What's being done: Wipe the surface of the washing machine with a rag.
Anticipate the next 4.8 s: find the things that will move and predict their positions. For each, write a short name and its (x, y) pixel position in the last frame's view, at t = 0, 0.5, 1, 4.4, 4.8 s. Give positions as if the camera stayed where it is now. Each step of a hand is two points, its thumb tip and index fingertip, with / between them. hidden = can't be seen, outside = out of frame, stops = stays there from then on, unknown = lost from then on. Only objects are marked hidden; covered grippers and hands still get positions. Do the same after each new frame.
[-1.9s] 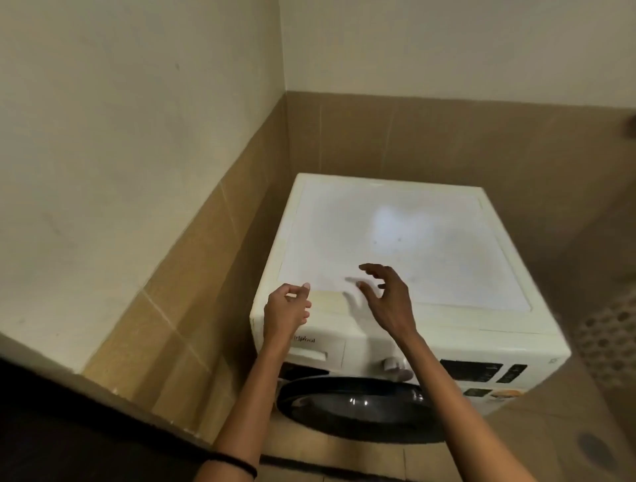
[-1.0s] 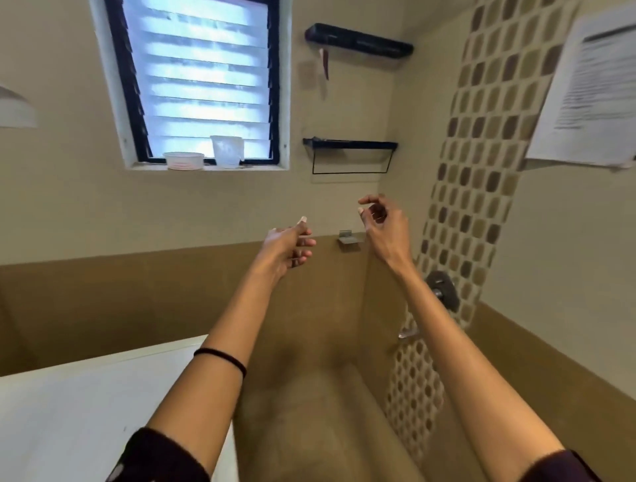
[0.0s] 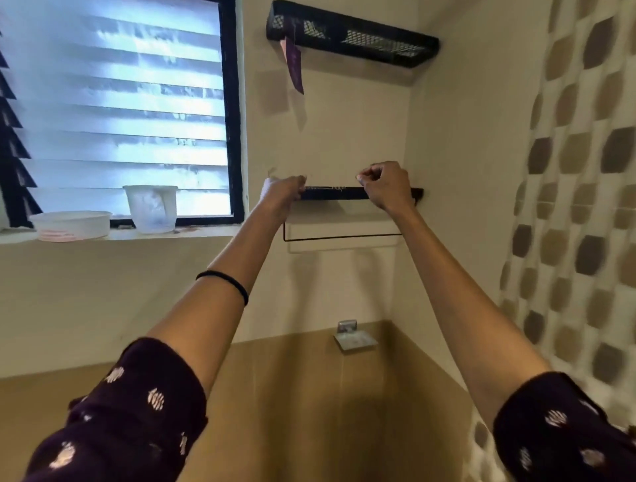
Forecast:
maroon and white checkered rag: (320, 188) (325, 187) (314, 167) hidden hidden
left hand: (305, 177)/(302, 186) (307, 185)/(294, 187) (302, 136)/(307, 138) unknown
right hand: (359, 176)/(358, 178) (334, 179)/(343, 182) (335, 161)/(331, 165) unknown

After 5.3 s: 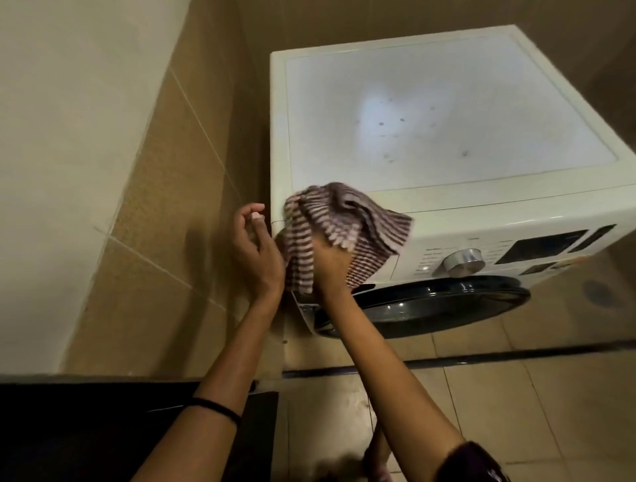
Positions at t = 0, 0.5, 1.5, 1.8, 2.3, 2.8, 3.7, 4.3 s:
maroon and white checkered rag: (338, 224) (349, 214) (326, 280) (341, 280) (347, 284) (343, 289) (427, 207) (492, 207)
left hand: (253, 215)/(260, 207) (325, 211)/(321, 191) (325, 202)/(310, 221) (324, 204)/(309, 223) (323, 206)/(307, 223) (320, 202)/(302, 221) (372, 207)/(376, 193) (453, 213)/(468, 201)
right hand: (295, 226)/(305, 212) (331, 212)/(326, 197) (310, 270)/(321, 263) (317, 276)/(327, 264) (322, 286)/(330, 270) (320, 295)/(331, 287) (387, 209)/(384, 214) (473, 207)/(467, 193)

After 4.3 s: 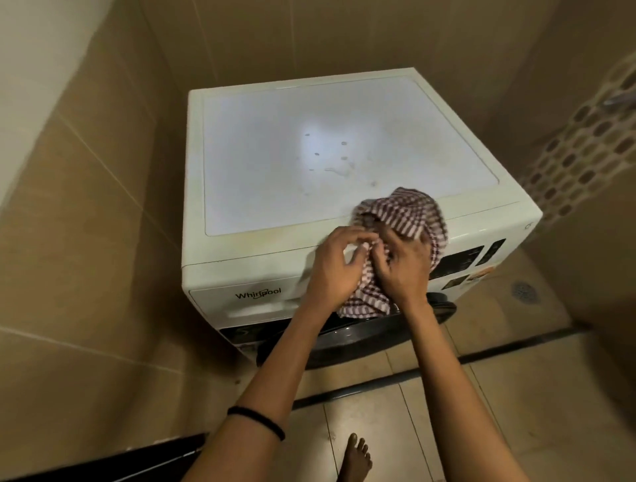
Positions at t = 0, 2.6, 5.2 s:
maroon and white checkered rag: (396, 237) hidden (246, 178)

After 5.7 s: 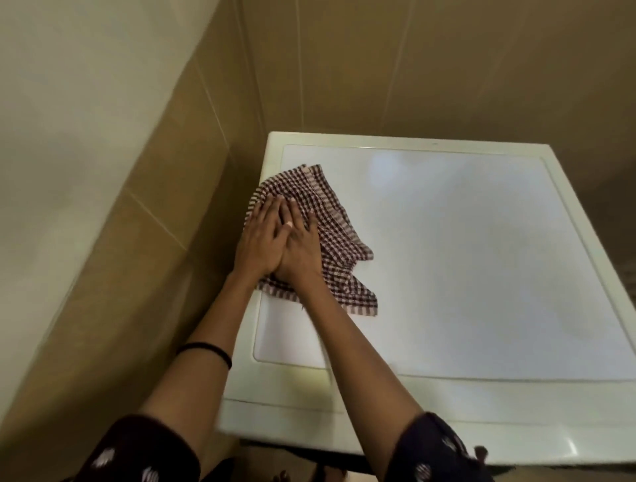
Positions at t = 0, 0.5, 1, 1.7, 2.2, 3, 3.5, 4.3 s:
maroon and white checkered rag: (310, 238) (377, 233) (452, 267) (470, 307) (551, 303) (403, 226) (443, 233) (550, 279)
left hand: (287, 222)/(276, 195) (286, 215)/(291, 206) (300, 221)/(305, 231) (304, 223)/(305, 237) (306, 226)/(306, 234) (357, 204)/(357, 210) (422, 191)/(419, 190) (495, 236)/(486, 218)

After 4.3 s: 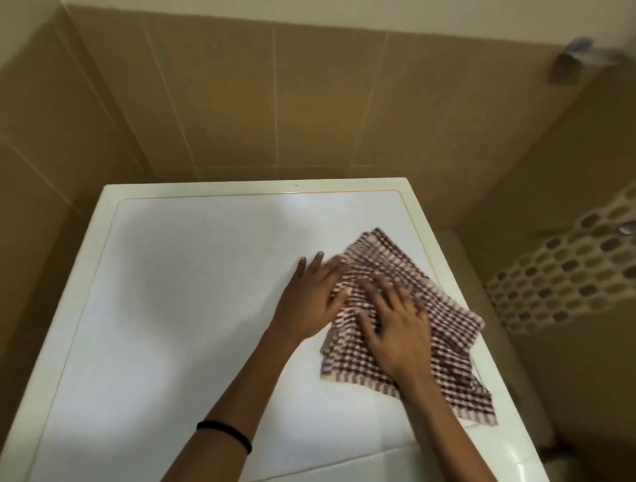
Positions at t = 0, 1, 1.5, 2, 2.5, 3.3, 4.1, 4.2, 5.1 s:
maroon and white checkered rag: (401, 324) (224, 285) (168, 246) (239, 221) (190, 284) (290, 272) (398, 244) (405, 258) (473, 378)
left hand: (345, 285)/(344, 263) (183, 257)/(187, 239) (134, 228)/(106, 208) (217, 195)/(209, 174) (177, 271)/(143, 248) (271, 254)/(235, 233) (395, 225)/(394, 202) (399, 238)/(398, 213) (477, 373)/(465, 356)
right hand: (361, 307)/(365, 278) (174, 290)/(179, 265) (142, 236)/(141, 215) (221, 198)/(227, 181) (169, 271)/(170, 245) (279, 258)/(267, 239) (401, 229)/(405, 208) (405, 243)/(408, 220) (504, 369)/(489, 345)

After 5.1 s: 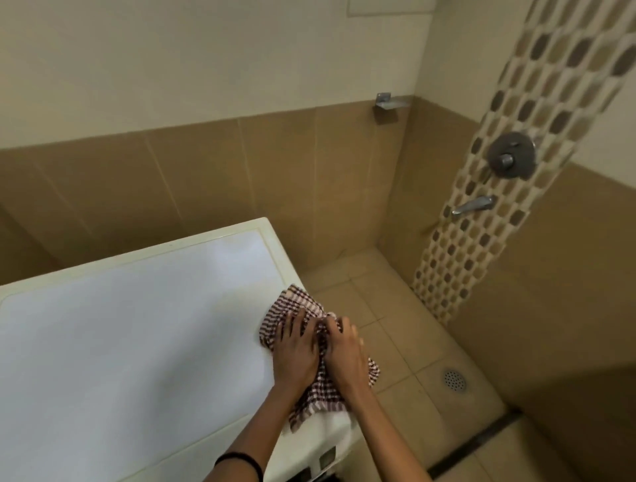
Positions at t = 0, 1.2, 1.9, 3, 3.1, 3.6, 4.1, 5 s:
maroon and white checkered rag: (316, 348) (463, 182) (410, 185) (393, 215) (408, 213) (434, 150) (367, 158) (496, 23)
left hand: (314, 341)/(316, 335) (391, 157)/(392, 143) (337, 184)/(339, 180) (310, 169)/(316, 153) (309, 181)/(315, 162) (312, 81)/(311, 85) (424, 21)/outside outside
right hand: (330, 332)/(322, 318) (553, 75)/(559, 28) (497, 144)/(493, 128) (485, 185)/(475, 175) (500, 171)/(492, 167) (618, 99)/(631, 76) (381, 207)/(389, 149) outside

